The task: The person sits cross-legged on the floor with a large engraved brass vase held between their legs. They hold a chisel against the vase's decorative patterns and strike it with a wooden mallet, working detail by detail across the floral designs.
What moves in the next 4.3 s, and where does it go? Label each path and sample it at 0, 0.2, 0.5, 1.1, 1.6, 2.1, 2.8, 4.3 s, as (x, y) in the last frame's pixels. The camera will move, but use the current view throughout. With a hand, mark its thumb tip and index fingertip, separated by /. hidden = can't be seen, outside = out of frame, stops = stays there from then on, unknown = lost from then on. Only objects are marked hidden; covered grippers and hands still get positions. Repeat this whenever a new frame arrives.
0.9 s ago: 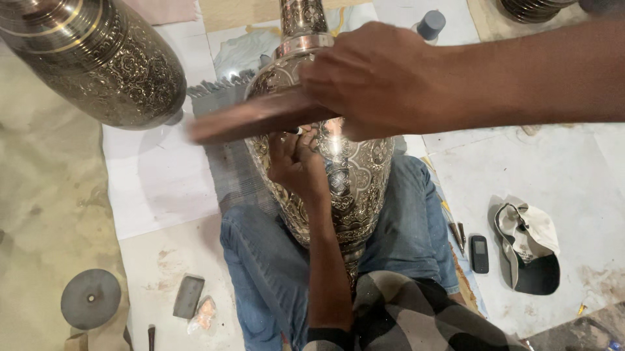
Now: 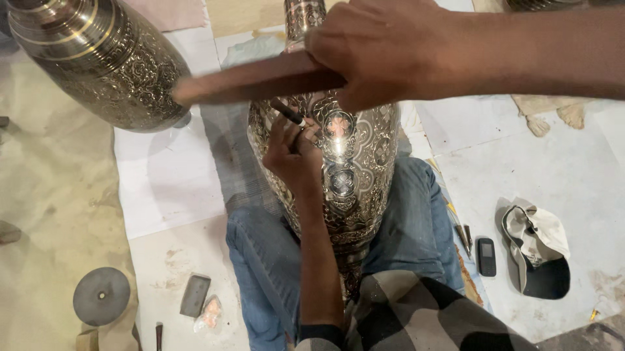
wooden mallet stick: (278, 76) (283, 79) (257, 66) (249, 58) (238, 65) (260, 67) (253, 70) (282, 79)
left hand: (306, 126)/(299, 111) (304, 130)/(293, 112) (302, 131)/(294, 112) (308, 129)/(280, 107) (302, 136)/(280, 105) (297, 118)/(286, 101) stops
right hand: (355, 87)/(350, 64) (351, 87)/(341, 59) (339, 82)/(334, 51) (341, 89)/(338, 55) (334, 78)/(327, 63) (351, 82)/(333, 54) (347, 81)/(332, 54) (357, 86)/(334, 55)

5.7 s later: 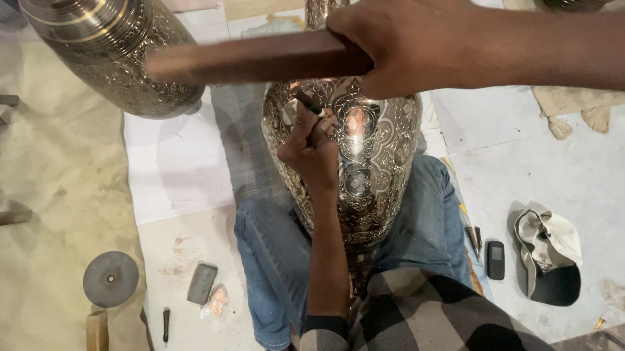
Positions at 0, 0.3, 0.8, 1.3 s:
wooden mallet stick: (278, 57) (267, 17) (286, 44) (461, 96)
small dark metal chisel: (310, 103) (309, 103) (310, 102) (241, 187)
left hand: (319, 116)/(311, 98) (319, 114)/(312, 99) (322, 120)/(310, 98) (258, 185)/(237, 175)
right hand: (368, 83)/(361, 47) (369, 67)/(352, 25) (385, 74)/(381, 36) (425, 163)/(431, 155)

